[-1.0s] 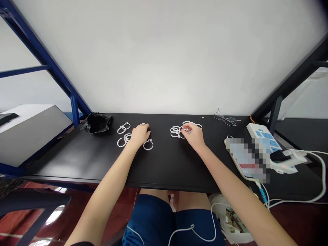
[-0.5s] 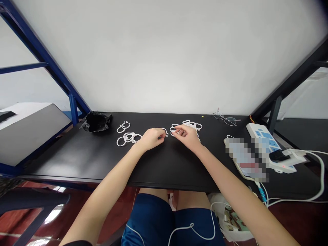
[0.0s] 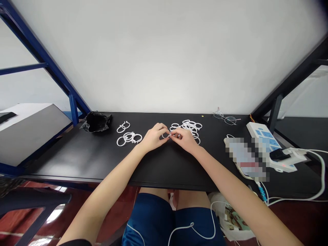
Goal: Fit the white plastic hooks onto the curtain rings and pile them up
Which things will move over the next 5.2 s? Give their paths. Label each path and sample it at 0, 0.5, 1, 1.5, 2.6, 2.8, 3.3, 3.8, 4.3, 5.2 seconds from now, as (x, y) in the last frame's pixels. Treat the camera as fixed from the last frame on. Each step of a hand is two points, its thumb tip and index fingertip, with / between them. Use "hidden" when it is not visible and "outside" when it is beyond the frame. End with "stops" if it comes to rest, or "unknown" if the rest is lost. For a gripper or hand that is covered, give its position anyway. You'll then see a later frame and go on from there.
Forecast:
white curtain ring: (166, 135) (165, 135) (165, 135) (165, 135) (175, 124) stops
white curtain ring: (126, 125) (126, 125) (126, 125) (126, 125) (126, 125) (128, 125) (134, 125) (152, 132) (156, 131) (169, 136)
white curtain ring: (120, 129) (120, 129) (120, 129) (120, 129) (120, 129) (120, 129) (127, 129) hidden hidden hidden
left hand: (168, 137)/(169, 134) (168, 139)/(170, 131) (168, 140)/(170, 133) (169, 139)/(170, 133) (157, 128)/(155, 123) (144, 125)/(137, 122) (147, 127)/(142, 124) (156, 136)/(156, 133) (161, 134)/(160, 132) (170, 136)/(169, 133)
right hand: (170, 136)/(170, 136) (170, 136)/(170, 136) (170, 136)/(171, 139) (171, 136)/(171, 139) (180, 131)/(180, 131) (180, 131)/(181, 131) (180, 129)/(180, 131) (180, 129)/(180, 131) (176, 131)/(177, 131) (170, 137)/(168, 133)

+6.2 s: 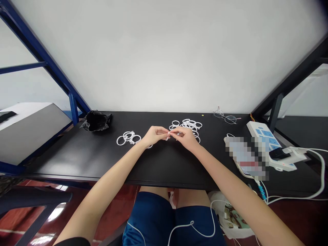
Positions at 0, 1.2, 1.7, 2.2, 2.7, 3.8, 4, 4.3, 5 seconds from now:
white curtain ring: (168, 136) (169, 137) (168, 136) (168, 136) (168, 136) (188, 123) (187, 123) (185, 123) hidden
left hand: (170, 135)/(170, 134) (171, 134)/(171, 133) (171, 134)/(170, 133) (171, 135)/(171, 134) (171, 135)/(171, 133) (162, 133)/(162, 129) (163, 138)/(163, 131) (161, 136)/(162, 131) (164, 132)/(164, 128)
right hand: (170, 134)/(169, 134) (171, 133)/(169, 134) (171, 134)/(170, 134) (171, 133)/(170, 135) (171, 133)/(170, 135) (192, 117)/(192, 118) (190, 119)/(190, 120) (187, 122)/(187, 123) (189, 124)/(188, 122)

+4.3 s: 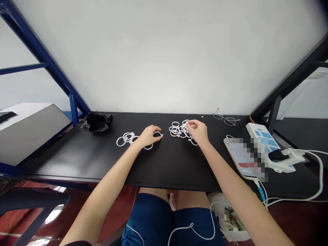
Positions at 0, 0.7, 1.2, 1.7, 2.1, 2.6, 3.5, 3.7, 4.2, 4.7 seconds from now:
white curtain ring: (158, 135) (161, 133) (167, 134) (167, 136) (167, 136) (168, 136) (184, 125) (185, 124) hidden hidden
white curtain ring: (148, 146) (148, 146) (148, 146) (148, 146) (148, 146) (148, 146) (148, 146) (148, 146) (147, 146) (160, 141)
left hand: (161, 137)/(162, 132) (164, 133)/(164, 129) (170, 136)/(169, 131) (169, 142)/(170, 134) (170, 142)/(171, 135) (170, 143)/(171, 135) (162, 134)/(166, 129) (152, 137)/(158, 136) (147, 142)/(153, 138) (158, 137)/(163, 134)
right hand: (187, 123)/(186, 124) (189, 125)/(188, 123) (171, 135)/(169, 133) (171, 134)/(169, 135) (172, 135)/(169, 134) (171, 135)/(170, 135) (184, 126)/(183, 127) stops

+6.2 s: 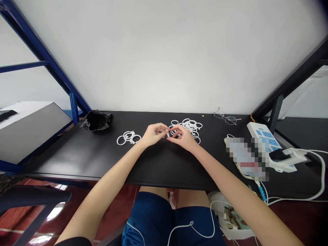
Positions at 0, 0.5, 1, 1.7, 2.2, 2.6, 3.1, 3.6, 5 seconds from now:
white curtain ring: (169, 134) (171, 135) (171, 136) (171, 134) (172, 128) (174, 128) (173, 129) (173, 128) hidden
white curtain ring: (136, 139) (136, 139) (136, 139) (136, 139) (136, 139) (136, 139) (136, 139) (137, 140) (154, 135)
left hand: (169, 132)/(169, 130) (170, 133)/(170, 131) (170, 133)/(170, 133) (169, 131)/(169, 131) (168, 130)/(168, 130) (167, 131)/(167, 130) (165, 131)/(166, 130) (142, 136)/(144, 126) (130, 140)/(131, 136)
right hand: (168, 139)/(171, 132) (167, 142)/(168, 135) (167, 141)/(168, 135) (168, 139)/(169, 132) (172, 132)/(174, 131) (177, 130)/(178, 132) (177, 130)/(177, 132) (172, 135)/(177, 139) (172, 135)/(176, 140)

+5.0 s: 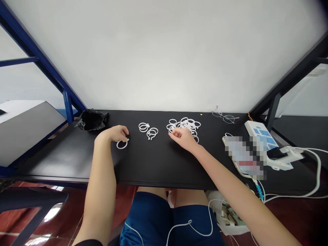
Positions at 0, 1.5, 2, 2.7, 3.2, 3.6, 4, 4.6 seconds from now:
white curtain ring: (122, 143) (167, 136) (169, 137) (170, 138) (169, 138) (169, 136) (170, 131) (182, 123)
left hand: (127, 140)/(128, 136) (170, 136)/(172, 133) (171, 136)/(172, 136) (174, 140)/(174, 140) (175, 140)/(174, 141) (173, 138)/(172, 138) (166, 128)/(165, 130) (157, 131)/(157, 131)
right hand: (169, 134)/(174, 139) (168, 138)/(171, 139) (168, 138)/(173, 140) (170, 138)/(175, 142) (170, 139)/(173, 144) (168, 138)/(172, 140) (168, 132)/(170, 132) (181, 125)/(180, 124)

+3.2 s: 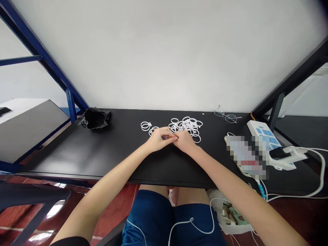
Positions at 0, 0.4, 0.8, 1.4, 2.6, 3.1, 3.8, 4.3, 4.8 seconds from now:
white curtain ring: (173, 137) (173, 135) (173, 130) (185, 122) hidden hidden hidden hidden hidden
white curtain ring: hidden hidden hidden (156, 130) (168, 128) (167, 133) (172, 135) (172, 135) (185, 122)
left hand: (178, 139)/(177, 140) (176, 137)/(175, 137) (169, 127)/(167, 129) (159, 130)/(160, 130) (166, 130)/(165, 123) (173, 134)/(172, 131) (176, 136)/(171, 141) (175, 135)/(173, 141) (159, 124)/(161, 124)
right hand: (172, 138)/(176, 143) (171, 137)/(175, 139) (171, 131)/(172, 131) (184, 124)/(183, 123) (172, 133)/(171, 129) (172, 130)/(171, 129) (173, 129)/(176, 140) (171, 131)/(176, 139) (187, 120)/(187, 123)

